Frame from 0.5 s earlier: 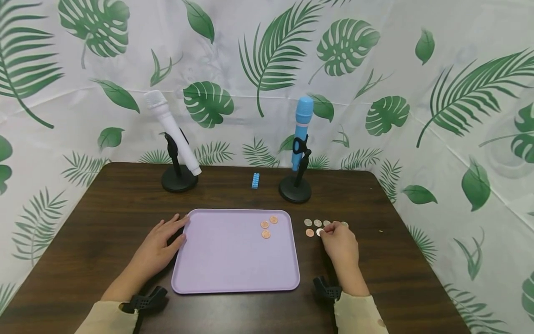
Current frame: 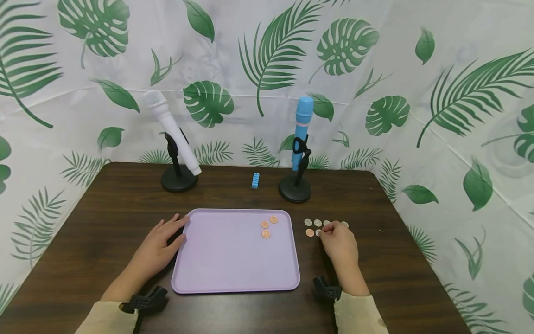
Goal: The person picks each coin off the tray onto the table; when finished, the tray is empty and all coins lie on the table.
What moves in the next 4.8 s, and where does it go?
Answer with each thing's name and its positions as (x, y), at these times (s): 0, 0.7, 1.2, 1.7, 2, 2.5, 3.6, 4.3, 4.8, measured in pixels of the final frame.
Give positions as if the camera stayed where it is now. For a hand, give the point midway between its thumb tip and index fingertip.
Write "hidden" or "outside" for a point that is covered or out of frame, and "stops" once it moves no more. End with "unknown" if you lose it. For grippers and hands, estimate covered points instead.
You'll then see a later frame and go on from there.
copper coin: (266, 234) (266, 234) (266, 235) (271, 246) (272, 248) (272, 248) hidden (329, 230) (328, 234)
right hand: (325, 232) (314, 223) (275, 239) (273, 248) (273, 250) (273, 250) (289, 237) (334, 229) (336, 233)

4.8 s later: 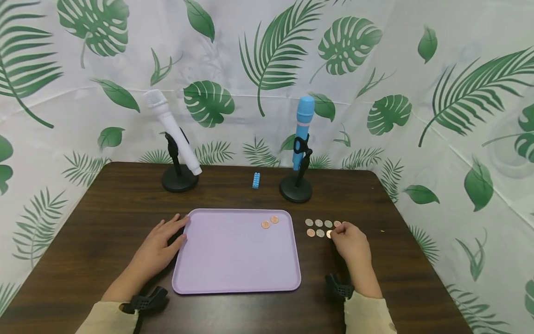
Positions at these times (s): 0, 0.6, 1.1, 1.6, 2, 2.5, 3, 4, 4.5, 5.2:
copper coin: (275, 220) (275, 220) (275, 220) (274, 220) (274, 242) (275, 245) (276, 247) (322, 234) (345, 227) (341, 234)
right hand: (337, 234) (336, 234) (331, 225) (280, 228) (276, 237) (277, 246) (278, 248) (299, 231) (348, 226) (347, 235)

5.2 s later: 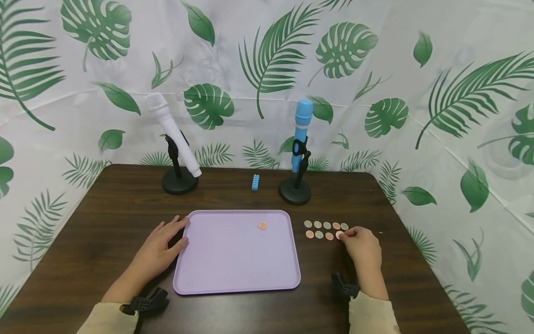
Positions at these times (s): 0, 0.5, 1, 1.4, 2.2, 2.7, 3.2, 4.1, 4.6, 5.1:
copper coin: (262, 225) (262, 225) (262, 225) (262, 225) (261, 225) (268, 249) (269, 251) (322, 238) (349, 231) hidden
right hand: (345, 236) (344, 236) (348, 232) (299, 227) (268, 239) (269, 248) (270, 253) (301, 229) (353, 231) unknown

